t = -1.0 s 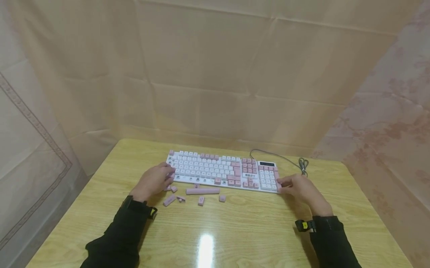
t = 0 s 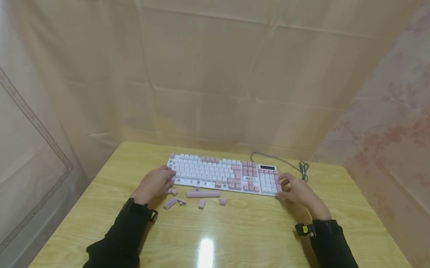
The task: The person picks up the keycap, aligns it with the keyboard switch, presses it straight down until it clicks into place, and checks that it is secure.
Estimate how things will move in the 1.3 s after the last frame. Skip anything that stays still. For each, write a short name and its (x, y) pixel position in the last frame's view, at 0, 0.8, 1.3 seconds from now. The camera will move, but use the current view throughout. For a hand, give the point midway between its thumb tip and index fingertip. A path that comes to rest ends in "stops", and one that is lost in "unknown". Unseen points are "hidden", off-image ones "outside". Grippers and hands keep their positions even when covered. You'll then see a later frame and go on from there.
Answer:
right hand: (277, 186) (270, 187) (249, 185)

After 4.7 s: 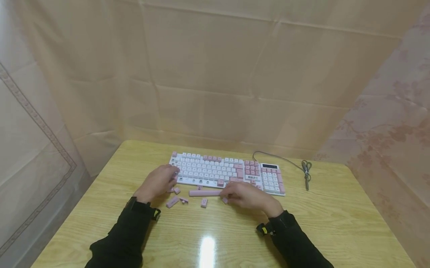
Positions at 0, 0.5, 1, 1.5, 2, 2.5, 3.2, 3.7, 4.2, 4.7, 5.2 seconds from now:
small pink keycap: (225, 199) (226, 200) (225, 201) (226, 202) (225, 201) (228, 184) stops
right hand: (224, 200) (225, 201) (225, 204) (225, 205) (224, 204) (227, 186) stops

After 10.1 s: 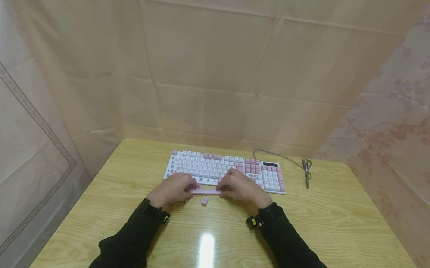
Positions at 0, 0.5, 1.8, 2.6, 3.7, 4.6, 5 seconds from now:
long pink spacebar keycap: (205, 192) (203, 187) (202, 179) stops
left hand: (197, 192) (194, 187) (192, 178) stops
right hand: (219, 194) (218, 190) (215, 182) stops

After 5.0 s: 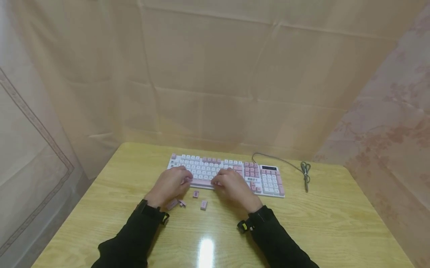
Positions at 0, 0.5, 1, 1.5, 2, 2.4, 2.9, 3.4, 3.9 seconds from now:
medium-width pink keycap: (204, 205) (204, 205) (204, 205) (204, 204) (204, 203) (204, 203) (203, 201) (198, 195) (182, 171)
left hand: (192, 181) (201, 189) (207, 201) (206, 208) (206, 207) (206, 206) (205, 203) (201, 196) (185, 174)

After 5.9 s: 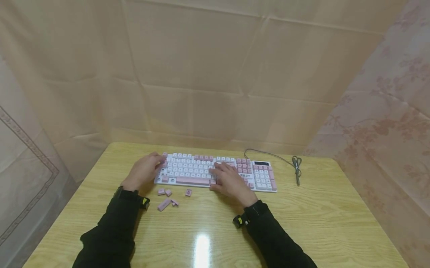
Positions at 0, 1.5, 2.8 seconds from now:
left hand: (166, 162) (165, 164) (163, 171)

